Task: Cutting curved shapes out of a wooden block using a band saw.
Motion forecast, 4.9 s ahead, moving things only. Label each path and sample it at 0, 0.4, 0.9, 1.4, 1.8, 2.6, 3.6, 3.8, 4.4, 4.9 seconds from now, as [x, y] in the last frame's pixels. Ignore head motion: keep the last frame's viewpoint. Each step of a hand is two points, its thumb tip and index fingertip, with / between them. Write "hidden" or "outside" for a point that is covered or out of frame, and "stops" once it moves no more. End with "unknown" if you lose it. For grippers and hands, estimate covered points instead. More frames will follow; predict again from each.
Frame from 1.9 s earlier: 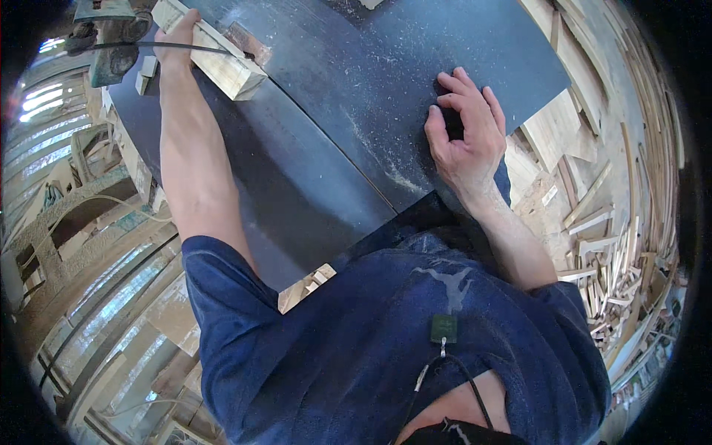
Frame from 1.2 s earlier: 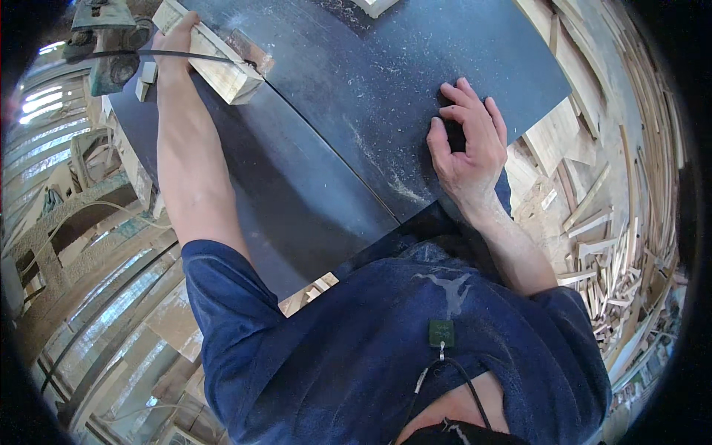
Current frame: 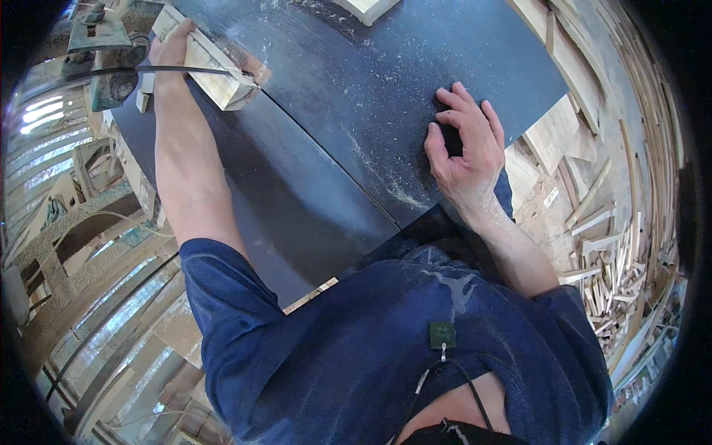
narrow curved wooden piece: [204, 58] [195, 62] [185, 60] [230, 169] [262, 222] [256, 218] [259, 218] [257, 205] [209, 163] [209, 163]
left hand: [195, 20]/[178, 28] [191, 23]/[173, 31] [176, 33]/[170, 31] [217, 142]/[173, 139] [305, 214]/[242, 204] [311, 229]/[286, 214] [282, 230]/[253, 208] [285, 200]/[243, 184] [231, 156]/[197, 153] [232, 154]/[196, 152]
right hand: [441, 127]/[444, 118] [440, 126]/[444, 119] [440, 124]/[444, 117] [438, 120]/[441, 111] [365, 31]/outside [457, 67]/[447, 17] [416, 218]/[418, 184] [346, 224]/[333, 193] [257, 203]/[241, 157] [257, 201]/[242, 154]

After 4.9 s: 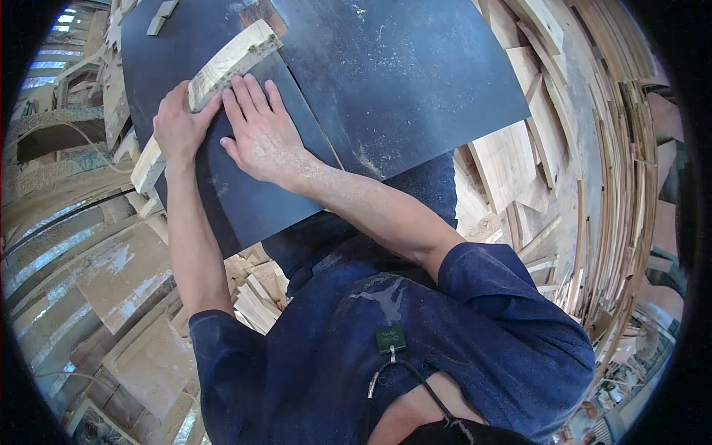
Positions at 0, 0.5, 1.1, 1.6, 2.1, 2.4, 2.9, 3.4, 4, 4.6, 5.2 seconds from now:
narrow curved wooden piece: [197, 93] [197, 93] [197, 93] [196, 93] [197, 90] [195, 88] [195, 88] [195, 85] [193, 83] [192, 83] [198, 114]
right hand: [227, 142]/[232, 92] [227, 142]/[233, 92] [228, 142]/[233, 92] [227, 140]/[233, 88] [227, 139]/[234, 88] [225, 139]/[232, 87] [223, 137]/[231, 84] [221, 134]/[229, 82] [219, 130]/[227, 77] [226, 149]/[223, 115] [320, 212]/[330, 189]

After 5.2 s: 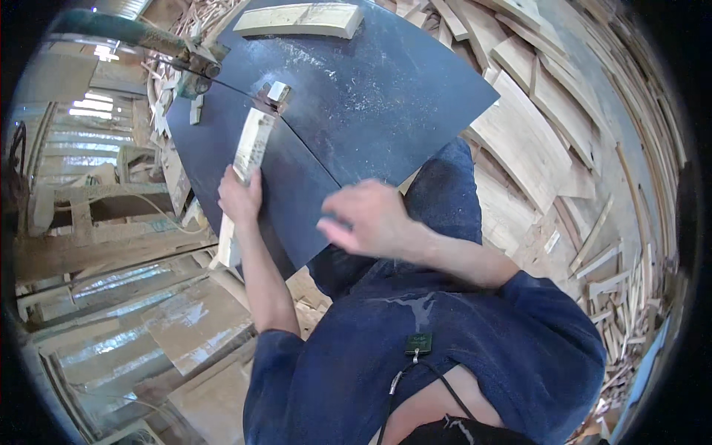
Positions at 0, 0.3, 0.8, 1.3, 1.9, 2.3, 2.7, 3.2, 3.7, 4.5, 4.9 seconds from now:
narrow curved wooden piece: [243, 178] [329, 169] [339, 84] [343, 77] [341, 72] [339, 71] [346, 70] [334, 72] stops
wide curved wooden block: [300, 19] [300, 19] [300, 19] outside hidden hidden hidden hidden hidden hidden hidden
left hand: [259, 170]/[233, 165] [358, 164]/[332, 136] [378, 78]/[340, 61] [378, 73]/[340, 56] [373, 65]/[341, 51] [366, 61]/[333, 47] unknown
right hand: [327, 227]/[331, 208] [386, 140]/[371, 95] [398, 53]/[397, 25] [353, 6]/outside [407, 46]/[400, 20] stops

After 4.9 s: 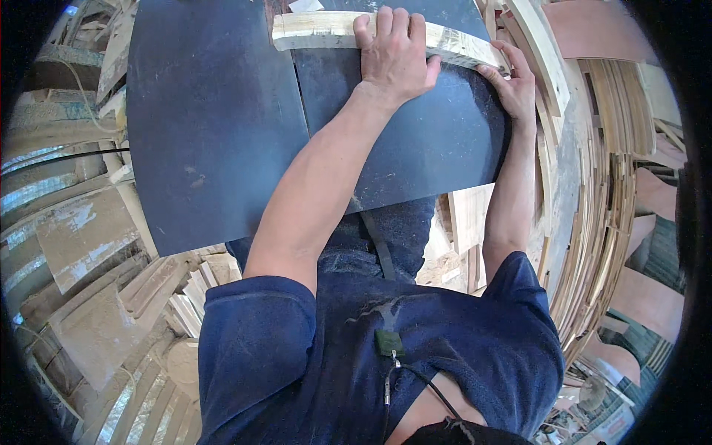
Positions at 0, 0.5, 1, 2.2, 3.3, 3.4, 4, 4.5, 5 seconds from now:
narrow curved wooden piece: [392, 34] [391, 34] [392, 33] [393, 33] [393, 24] [393, 24] [390, 22] [390, 18] [389, 15]
left hand: [436, 59]/[422, 22] [437, 58]/[423, 21] [437, 57]/[423, 20] [437, 59]/[424, 23] [435, 45]/[418, 8] [433, 43]/[417, 8] [436, 41]/[418, 5] [435, 37]/[415, 1] [430, 36]/[415, 0]
right hand: [481, 66]/[494, 41] [481, 66]/[494, 41] [481, 66]/[495, 41] [481, 66]/[496, 44] [480, 53]/[492, 31] [480, 53]/[493, 31] [476, 49]/[489, 26] stops

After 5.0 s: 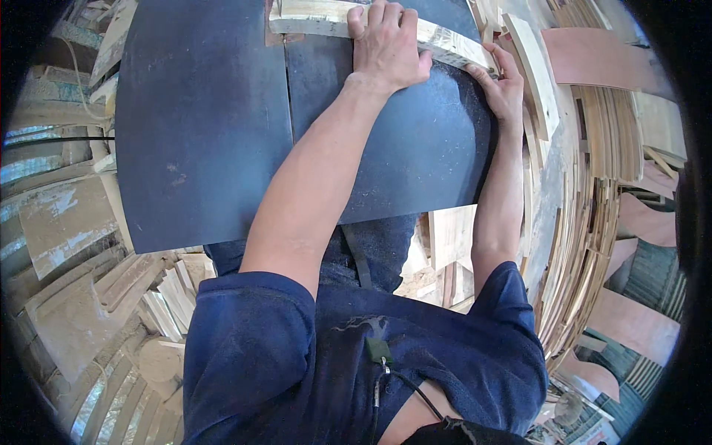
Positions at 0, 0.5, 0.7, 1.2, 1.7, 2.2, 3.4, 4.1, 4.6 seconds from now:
narrow curved wooden piece: [387, 28] [405, 31] [395, 65] [183, 279] [196, 344] hidden hidden hidden hidden
wide curved wooden block: hidden outside outside outside outside outside outside [305, 195] [289, 197]
left hand: [426, 53]/[415, 16] [437, 62]/[425, 20] [422, 107]/[419, 61] [201, 288]/[175, 284] [204, 342]/[197, 350] [216, 314]/[214, 313] [190, 244]/[183, 243] [326, 268]/[273, 211] [280, 255]/[251, 199]
right hand: [470, 66]/[485, 45] [474, 81]/[495, 64] [469, 129]/[491, 111] [513, 173]/[522, 171] [487, 126]/[490, 135] [401, 45]/[424, 27] [462, 51]/[491, 43] [321, 308]/[372, 277] [303, 323]/[329, 257]

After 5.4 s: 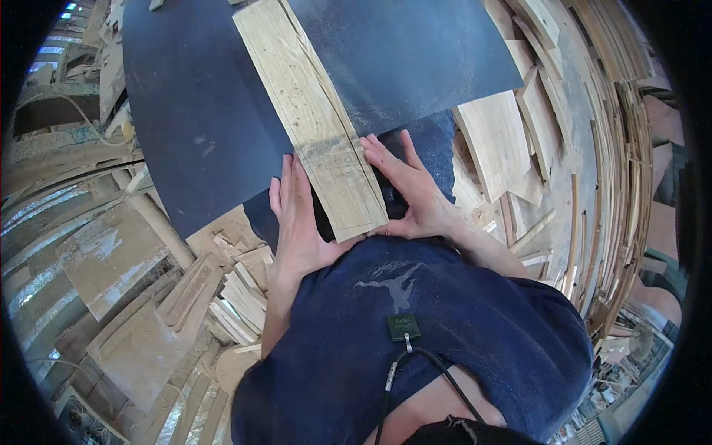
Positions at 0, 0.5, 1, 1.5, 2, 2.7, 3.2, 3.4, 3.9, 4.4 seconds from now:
wide curved wooden block: [314, 117] [313, 108] [310, 108] [311, 107] [322, 92] [324, 86] [331, 78] [331, 74] [327, 75] [324, 72]
left hand: [364, 233]/[299, 161] [353, 225]/[290, 151] [346, 227]/[292, 146] [345, 228]/[292, 147] [354, 214]/[299, 130] [359, 206]/[301, 119] [374, 192]/[312, 113] [376, 187]/[313, 108] [373, 191]/[308, 104] [367, 187]/[305, 98]

